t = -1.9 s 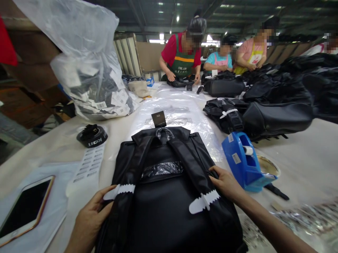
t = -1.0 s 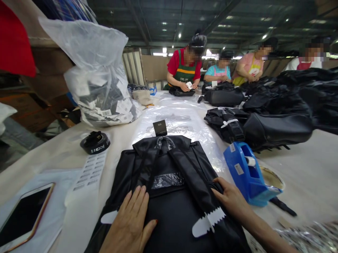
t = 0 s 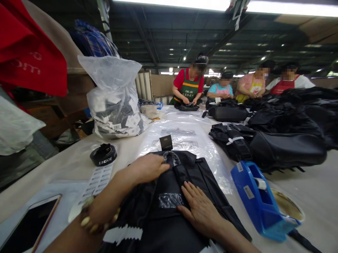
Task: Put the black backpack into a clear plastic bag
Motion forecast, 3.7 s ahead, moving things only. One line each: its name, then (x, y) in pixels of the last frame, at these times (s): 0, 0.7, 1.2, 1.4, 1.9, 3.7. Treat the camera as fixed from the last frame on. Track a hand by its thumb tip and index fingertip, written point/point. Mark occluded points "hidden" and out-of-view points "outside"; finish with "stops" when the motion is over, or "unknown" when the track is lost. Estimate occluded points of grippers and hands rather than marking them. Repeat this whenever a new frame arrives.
black backpack: (169, 209) (173, 183) stops
black and white hang tags: (166, 143) (166, 143) (164, 143) (163, 143) (160, 136) (169, 163)
left hand: (168, 164)/(162, 168) (170, 174)/(166, 161) (175, 170)/(166, 161) (175, 169)/(167, 161) (175, 171)/(167, 161) (160, 161)/(162, 164)
right hand: (177, 206)/(181, 187) (177, 195)/(180, 189) unknown

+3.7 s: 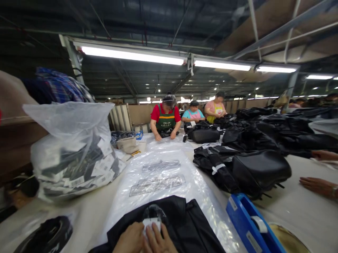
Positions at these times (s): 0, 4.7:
left hand: (138, 229)/(142, 231) (157, 204)/(155, 215)
right hand: outside/(138, 242) (164, 178)/(166, 184)

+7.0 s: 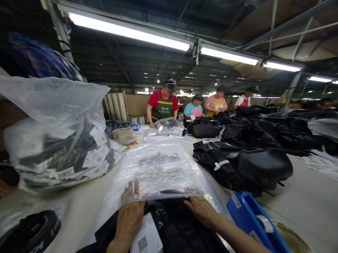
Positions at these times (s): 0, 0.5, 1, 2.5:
clear plastic bag: (161, 172) (158, 175) (159, 178) (158, 181)
left hand: (142, 196)/(136, 182) (104, 229)/(114, 213) (82, 250)/(88, 235) unknown
right hand: (185, 202)/(181, 195) (181, 199)/(177, 198) (197, 197)/(194, 211) (205, 208)/(206, 216)

